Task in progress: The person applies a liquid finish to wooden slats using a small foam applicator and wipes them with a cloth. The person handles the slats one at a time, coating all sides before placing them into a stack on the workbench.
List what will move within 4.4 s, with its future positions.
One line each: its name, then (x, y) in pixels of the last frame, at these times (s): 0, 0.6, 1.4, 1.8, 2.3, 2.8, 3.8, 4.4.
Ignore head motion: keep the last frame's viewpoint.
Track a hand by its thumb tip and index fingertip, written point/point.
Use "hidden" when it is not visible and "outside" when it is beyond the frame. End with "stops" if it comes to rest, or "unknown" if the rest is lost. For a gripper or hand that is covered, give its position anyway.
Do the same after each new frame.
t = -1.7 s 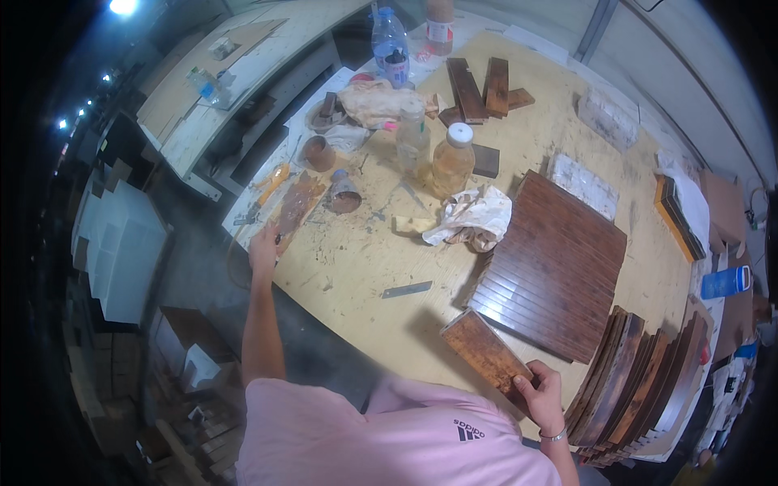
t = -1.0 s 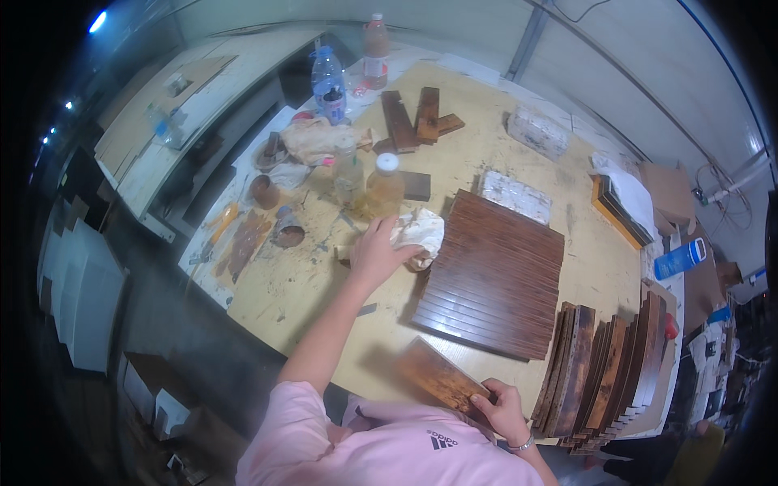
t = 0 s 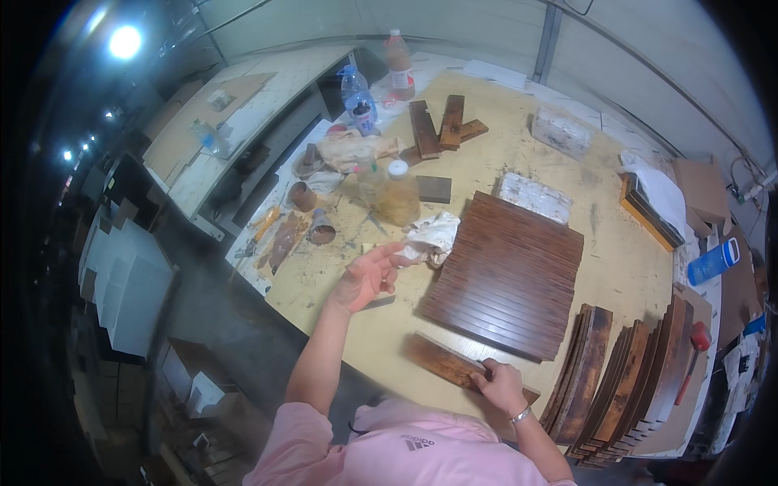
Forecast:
dark stained wooden slat: (469, 372) (456, 354) (415, 344) (415, 344) (415, 344) (415, 344) (434, 341) (442, 347)
stained beige rag: (355, 149) (368, 149) (381, 247) (379, 344) (376, 243) (353, 205) stops
left hand: (358, 264)/(404, 245) (357, 160)/(346, 152) (368, 277)/(368, 271) (370, 317)/(362, 309) (277, 276)/(275, 273) (287, 276)/(282, 276) (262, 257)/(262, 258) (260, 259)/(260, 252)
right hand: (473, 374)/(483, 368) (457, 374)/(464, 357) (390, 254)/(382, 253) (365, 303)/(363, 307) (339, 236)/(339, 220) (388, 298)/(392, 281) (444, 361)/(451, 338) (440, 370)/(451, 336)

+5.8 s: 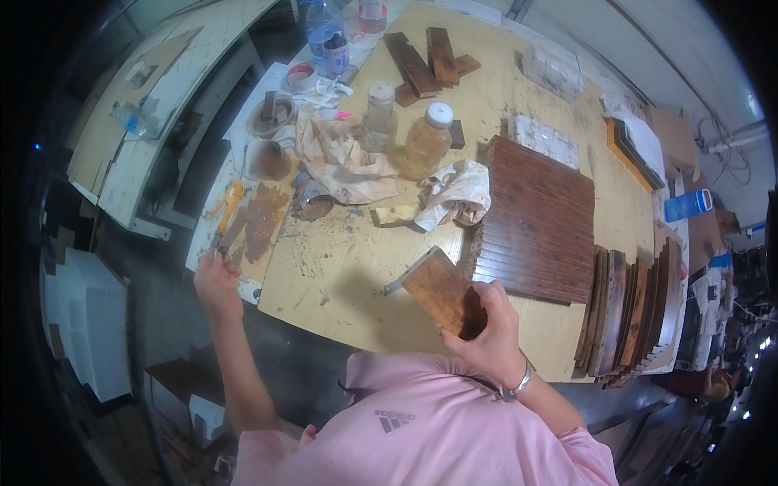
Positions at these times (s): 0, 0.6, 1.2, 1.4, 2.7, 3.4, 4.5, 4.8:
dark stained wooden slat: (458, 306) (456, 334) (463, 339) (462, 338) (495, 328) (461, 313) stops
putty-coated blade with black grip: (232, 232) (342, 266) (350, 286) (351, 289) (257, 228) (257, 220) (244, 242) (243, 225)
left hand: (216, 254)/(219, 248) (293, 259)/(295, 256) (308, 262)/(309, 258) (310, 265)/(312, 262) (239, 247)/(238, 242) (257, 249)/(254, 247) (250, 264)/(248, 262) (246, 247)/(244, 245)
right hand: (448, 329)/(471, 287) (446, 355)/(458, 311) (454, 358)/(454, 316) (451, 356)/(451, 319) (482, 338)/(485, 306) (374, 226)/(363, 202) (332, 214)/(328, 208) (313, 183)/(309, 159)

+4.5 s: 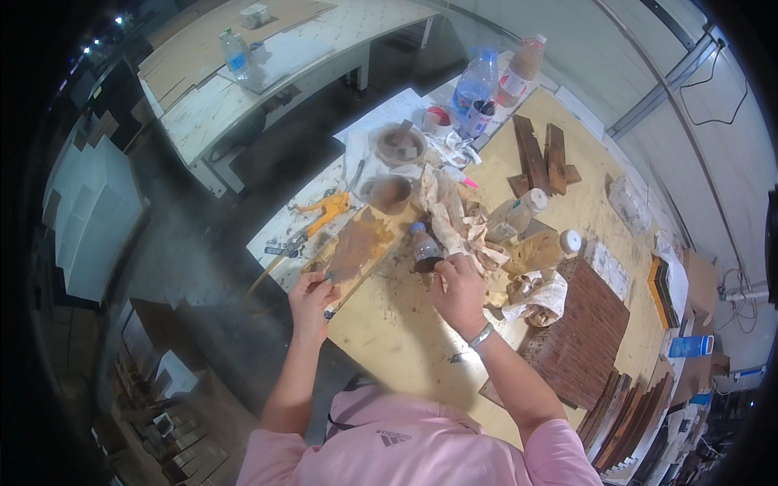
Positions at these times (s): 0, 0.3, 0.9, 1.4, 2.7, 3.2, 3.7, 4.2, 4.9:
stained beige rag: (458, 224) (459, 213) (468, 231) (468, 231) (468, 231) (468, 231) (468, 231) (446, 221) (472, 249)
putty-coated blade with black grip: (339, 262) (348, 247) (370, 207) (369, 212) (374, 188) (366, 212) (351, 232) (337, 253) (324, 251)
left hand: (328, 281)/(325, 277) (332, 264)/(330, 261) (358, 224)/(355, 221) (357, 229)/(357, 231) (354, 193)/(360, 191) (339, 225)/(347, 222) (331, 244)/(335, 241) (325, 278)/(330, 274) (311, 278)/(307, 272)
right hand: (439, 276)/(438, 269) (430, 238)/(436, 215) (392, 218)/(404, 186) (384, 215)/(396, 188) (388, 215)/(388, 184) (387, 217)/(390, 183) (405, 211)/(413, 182) (461, 259)/(466, 239) (506, 263)/(504, 266)

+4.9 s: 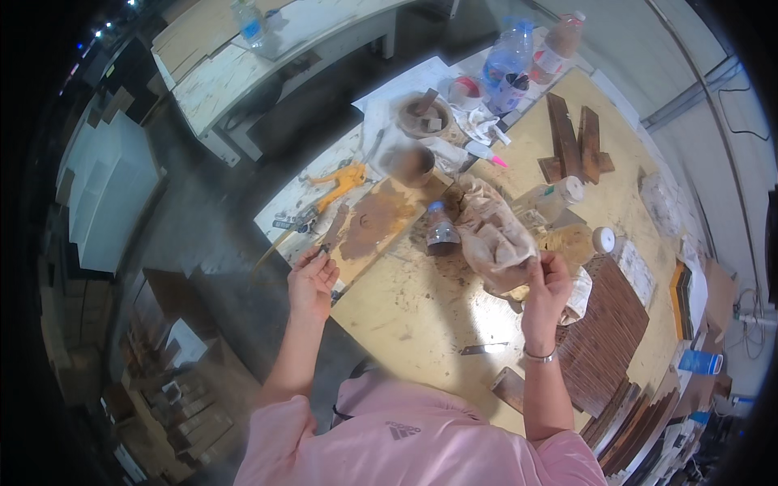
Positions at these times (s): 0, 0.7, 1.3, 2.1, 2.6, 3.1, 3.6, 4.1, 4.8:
dark stained wooden slat: (514, 391) (514, 391) (514, 391) (514, 391) (514, 391) (514, 391) (514, 391) (567, 430) (553, 422)
crumpled white cloth: (576, 295) (576, 295) (576, 295) (576, 295) (576, 295) (576, 295) (576, 295) (576, 295) (557, 291)
stained beige rag: (495, 234) (467, 242) (473, 245) (474, 258) (481, 196) stops
putty-coated blade with black grip: (334, 228) (426, 233) (459, 251) (445, 253) (350, 259) (355, 267) (363, 264) stops
left hand: (321, 255)/(316, 249) (418, 272)/(412, 262) (451, 289)/(447, 283) (433, 287)/(429, 279) (341, 288)/(339, 286) (346, 296)/(350, 289) (439, 322)/(445, 330) (541, 346)/(543, 351) (540, 285)/(549, 272)
right hand: (531, 256)/(529, 259) (474, 269)/(468, 262) (456, 277)/(459, 275) (500, 262)/(497, 264) (530, 184)/(534, 169) (536, 329)/(538, 318) (535, 399)/(547, 389) (541, 433)/(556, 424) (525, 422)/(545, 404)

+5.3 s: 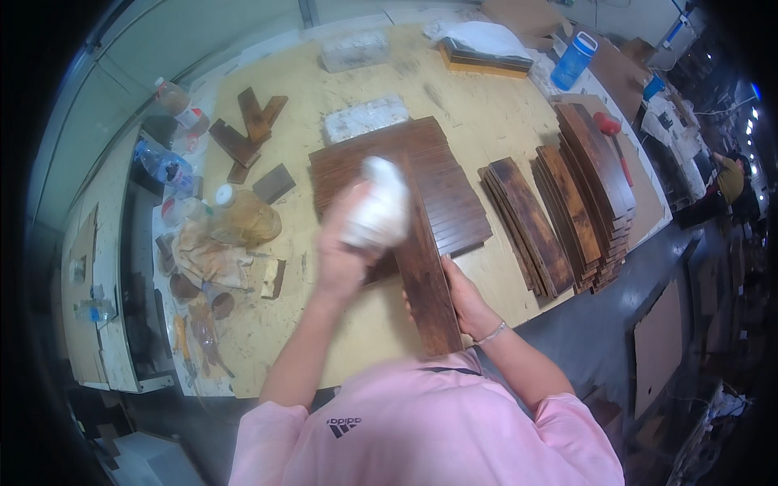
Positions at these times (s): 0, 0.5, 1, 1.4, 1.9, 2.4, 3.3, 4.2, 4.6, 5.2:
dark stained wooden slat: (422, 265) (410, 295) (412, 289) (409, 289) (402, 285) (425, 285) (427, 306) (418, 250) (408, 227) (399, 293)
crumpled white cloth: (379, 204) (396, 252) (361, 225) (286, 223) (279, 229) (326, 270) stops
small yellow foam applicator: (272, 278) (272, 278) (272, 278) (272, 278) (272, 278) (274, 279) (309, 326) (314, 273) (379, 336) (356, 246)
left hand: (372, 241)/(376, 210) (394, 266)/(408, 244) (355, 234)/(373, 209) (293, 208)/(295, 190) (300, 222)/(297, 204) (273, 296)/(271, 291) (296, 322)/(304, 305) (312, 290)/(305, 265) (361, 333)/(369, 315) (355, 261)/(348, 240)
right hand: (443, 258)/(412, 271) (430, 267)/(406, 283) (436, 278)/(411, 305) (443, 290)/(419, 314) (438, 306)/(415, 313) (437, 303)/(428, 290) (437, 309)/(434, 292) (428, 261)/(427, 248) (416, 228)/(415, 216) (383, 282)/(361, 304)

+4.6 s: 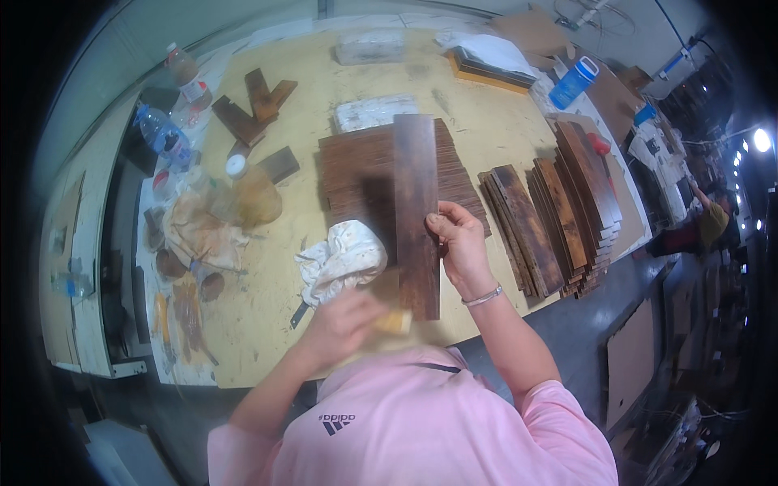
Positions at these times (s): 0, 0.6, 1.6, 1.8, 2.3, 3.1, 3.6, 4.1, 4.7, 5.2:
dark stained wooden slat: (418, 219) (404, 284) (507, 272) (509, 280) (484, 291) (450, 314) (541, 231) (528, 222) (532, 231) (532, 231)
small yellow foam applicator: (389, 321) (374, 229) (371, 280) (361, 271) (303, 251) (298, 261) (300, 263) (300, 269) (264, 251) (303, 261)
left hand: (368, 319)/(380, 300) (372, 244)/(368, 221) (355, 298)/(355, 275) (351, 288)/(349, 267) (300, 272)/(296, 251) (295, 277)/(294, 256) (294, 280)/(296, 260) (296, 287)/(297, 264) (269, 266)/(260, 244) (303, 283)/(293, 260)
right hand: (430, 219)/(428, 208) (396, 268)/(370, 289) (529, 278)/(488, 274) (526, 279)/(483, 280) (504, 292)/(462, 304) (465, 309)/(448, 321) (541, 229)/(534, 224) (517, 226)/(538, 195) (450, 262)/(451, 251) (443, 293)/(447, 291)

